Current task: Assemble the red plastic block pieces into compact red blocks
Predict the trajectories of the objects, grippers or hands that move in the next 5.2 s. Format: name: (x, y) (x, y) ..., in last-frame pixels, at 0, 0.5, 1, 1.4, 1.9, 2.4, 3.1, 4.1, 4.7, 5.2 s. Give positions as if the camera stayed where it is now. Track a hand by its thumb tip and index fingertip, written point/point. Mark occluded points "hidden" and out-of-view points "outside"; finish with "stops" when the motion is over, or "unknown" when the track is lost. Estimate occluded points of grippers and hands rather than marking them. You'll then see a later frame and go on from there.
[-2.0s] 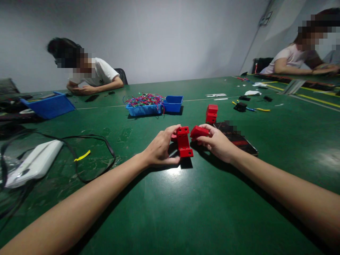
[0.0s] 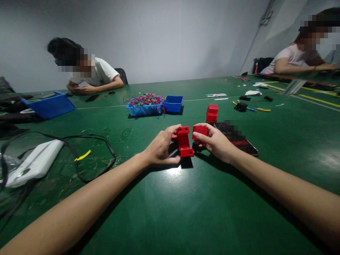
red flat plastic insert piece: (200, 133) (203, 137) (207, 134) (202, 135) (200, 136) (202, 136) (198, 138) (196, 135) (197, 132) (203, 132)
right hand: (193, 134)/(195, 128) (194, 132)/(196, 127) (204, 121)/(200, 132) (202, 122)/(198, 128) (204, 126)/(197, 127) (202, 123)/(196, 127) (196, 131)/(199, 133) (193, 138)/(195, 128) stops

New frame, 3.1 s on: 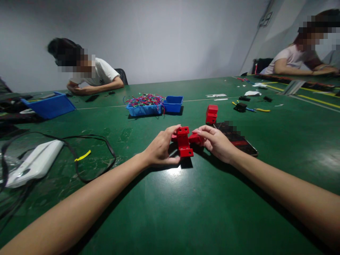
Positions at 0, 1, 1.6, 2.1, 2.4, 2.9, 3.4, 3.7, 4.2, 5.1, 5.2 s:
red flat plastic insert piece: (197, 138) (196, 135) (196, 132) (202, 132) (203, 131) (198, 132) (202, 131) (204, 132) (199, 131) stops
right hand: (196, 131)/(198, 133) (193, 138)/(194, 128) (194, 138)/(198, 131) (192, 137)/(197, 133) (192, 134)/(199, 137) (192, 137)/(189, 129) (198, 138)/(197, 128) (204, 137)/(202, 130) (201, 129)/(198, 129) (193, 133)/(191, 128) (193, 132)/(190, 127)

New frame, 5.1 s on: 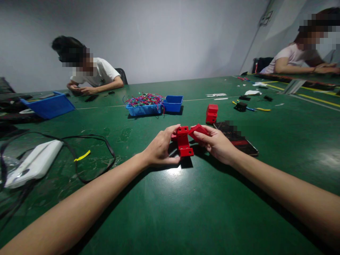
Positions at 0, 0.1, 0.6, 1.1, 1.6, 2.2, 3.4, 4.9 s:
right hand: (193, 133)/(191, 128) (193, 132)/(190, 127) (190, 135)/(188, 135) (192, 143)/(193, 134) (192, 135)/(194, 127) (193, 136)/(198, 126) (189, 147)/(194, 129) (193, 141)/(200, 118)

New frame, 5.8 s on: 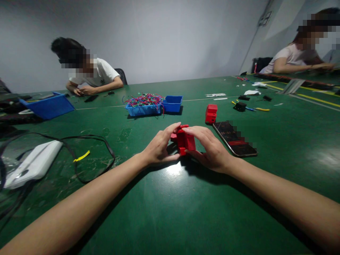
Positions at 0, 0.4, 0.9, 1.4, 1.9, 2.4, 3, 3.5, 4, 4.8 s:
red flat plastic insert piece: (174, 137) (174, 137) (174, 137) (174, 137) (174, 137) (174, 137) (174, 137) (174, 137) (193, 139) (199, 130)
right hand: (188, 150)/(184, 131) (187, 152)/(185, 132) (192, 151)/(185, 130) (192, 152)/(186, 131) (193, 153)/(187, 130) (192, 151)/(186, 131) (189, 154)/(185, 125) (192, 138)/(186, 125) (189, 149)/(184, 130) (200, 124)/(200, 126)

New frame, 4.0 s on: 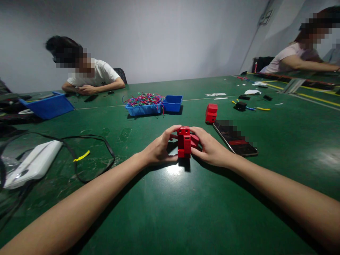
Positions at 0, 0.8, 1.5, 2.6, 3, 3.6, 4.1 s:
red flat plastic insert piece: (194, 139) (199, 130) (202, 134) (206, 128) (200, 128) (200, 131) (198, 135)
right hand: (189, 148)/(184, 129) (201, 123)/(200, 126) (198, 141)/(196, 133) (207, 119)/(204, 125) (197, 135)/(199, 125) (199, 136)/(200, 127) (196, 132)/(196, 125)

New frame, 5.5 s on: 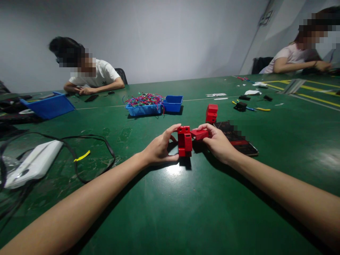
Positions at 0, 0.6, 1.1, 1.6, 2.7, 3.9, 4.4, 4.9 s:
red flat plastic insert piece: (188, 142) (189, 143) (189, 143) (187, 140) (182, 137) hidden hidden hidden
red flat plastic insert piece: (200, 134) (199, 133) (200, 133) (198, 136) (192, 135) (187, 143) stops
left hand: (179, 156)/(181, 125) (180, 157)/(182, 125) (180, 157)/(181, 126) (180, 155)/(180, 124) (181, 152)/(179, 121) (181, 158)/(185, 133) stops
right hand: (200, 141)/(199, 130) (203, 138)/(200, 128) (193, 137)/(194, 132) (194, 143)/(193, 133) (190, 144)/(192, 125) (190, 151)/(185, 134) (189, 153)/(185, 130) (190, 153)/(185, 130)

